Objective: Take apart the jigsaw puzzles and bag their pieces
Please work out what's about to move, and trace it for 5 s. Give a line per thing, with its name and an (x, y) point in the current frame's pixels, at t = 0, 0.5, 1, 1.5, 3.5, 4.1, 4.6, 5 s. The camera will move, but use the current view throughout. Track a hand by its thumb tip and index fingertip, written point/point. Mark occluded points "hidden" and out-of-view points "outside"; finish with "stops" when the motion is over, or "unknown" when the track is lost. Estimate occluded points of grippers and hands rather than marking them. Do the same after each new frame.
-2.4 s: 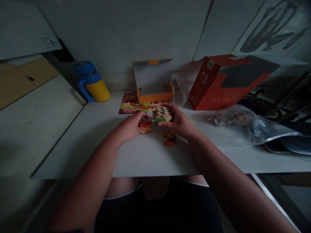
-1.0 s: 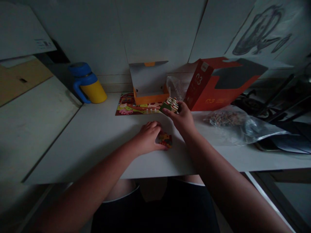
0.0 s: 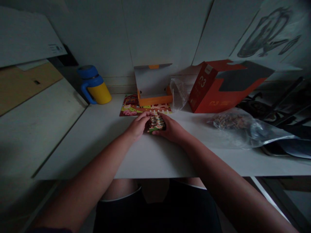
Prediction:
stack of puzzle pieces: (156, 123) (157, 123) (188, 100) (191, 98) (158, 122) (164, 110) (154, 107) (153, 106)
small clear plastic bag: (180, 93) (180, 93) (180, 93) (186, 84) (171, 123) (178, 120) (167, 110) (163, 111)
left hand: (150, 117)/(153, 115) (153, 113)/(158, 113) (166, 104)/(164, 107) (176, 101)/(174, 104) (158, 105)/(162, 106) (169, 116)/(168, 112) (161, 110)/(157, 107) (160, 112)/(156, 106)
right hand: (152, 134)/(156, 113) (152, 133)/(156, 120) (196, 98)/(181, 92) (196, 96)/(183, 90) (157, 131)/(156, 113) unknown

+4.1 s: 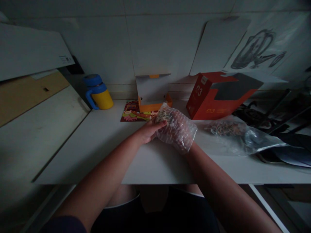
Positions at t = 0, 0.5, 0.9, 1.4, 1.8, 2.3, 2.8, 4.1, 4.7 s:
stack of puzzle pieces: (164, 117) (154, 114) (153, 113) (162, 115) (171, 112) (183, 109) stops
small clear plastic bag: (176, 127) (166, 117) (162, 118) (164, 117) (175, 113) (188, 109) stops
farm scene jigsaw puzzle: (143, 115) (143, 115) (143, 115) (143, 115) (143, 115) (145, 115) (145, 113) (144, 123) (143, 131)
left hand: (168, 122)/(167, 118) (161, 117)/(157, 113) (160, 118)/(156, 113) (164, 120)/(163, 115) (156, 122)/(156, 120) (150, 124)/(147, 118) (150, 126)/(146, 120) (158, 136)/(153, 125) (154, 157)/(152, 142)

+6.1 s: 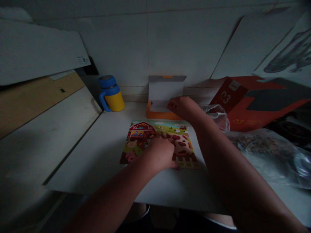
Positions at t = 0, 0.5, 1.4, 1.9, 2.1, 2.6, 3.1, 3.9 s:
small clear plastic bag: (215, 117) (207, 119) (207, 111) (208, 114) stops
farm scene jigsaw puzzle: (159, 141) (160, 141) (160, 141) (160, 141) (161, 144) (166, 151) (170, 156) (172, 157)
mint and red corner puzzle piece: (136, 122) (134, 123) (135, 123) (136, 123) (136, 124) (139, 129) (142, 131) (142, 131)
mint green corner puzzle piece: (183, 124) (183, 124) (183, 124) (182, 126) (183, 127) (191, 131) (194, 135) (195, 133)
left hand: (179, 169)/(169, 151) (177, 169)/(171, 151) (160, 126)/(155, 130) (134, 121)/(134, 123) (135, 123)/(135, 125) (143, 138)/(140, 127) (145, 142)/(142, 129) (145, 139)/(141, 129)
right hand: (170, 108)/(169, 108) (192, 127)/(188, 125) (199, 116)/(193, 114) (185, 133)/(181, 129) (187, 134)/(184, 132) (193, 136)/(189, 129) (196, 140)/(194, 133) (193, 139)/(194, 131)

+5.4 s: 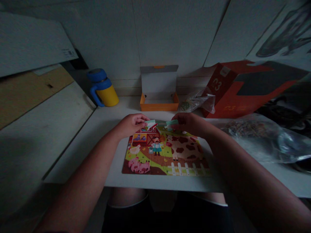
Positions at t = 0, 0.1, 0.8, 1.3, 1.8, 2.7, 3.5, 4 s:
mint and red corner puzzle piece: (150, 124) (152, 123) (159, 130) (157, 123) (161, 120) hidden hidden hidden
mint green corner puzzle piece: (172, 124) (170, 124) (162, 124) (159, 118) (163, 117) (211, 134) stops
left hand: (149, 125)/(149, 122) (150, 125)/(150, 121) (159, 129)/(159, 124) (156, 121)/(156, 115) (159, 124)/(159, 119) (146, 124)/(146, 125) (132, 160)/(136, 153) (123, 172)/(133, 162)
right hand: (172, 127)/(173, 125) (170, 128)/(171, 125) (161, 129)/(166, 123) (162, 128)/(164, 118) (167, 117)/(167, 119) (212, 132)/(210, 133) (208, 173)/(195, 160) (212, 175)/(197, 168)

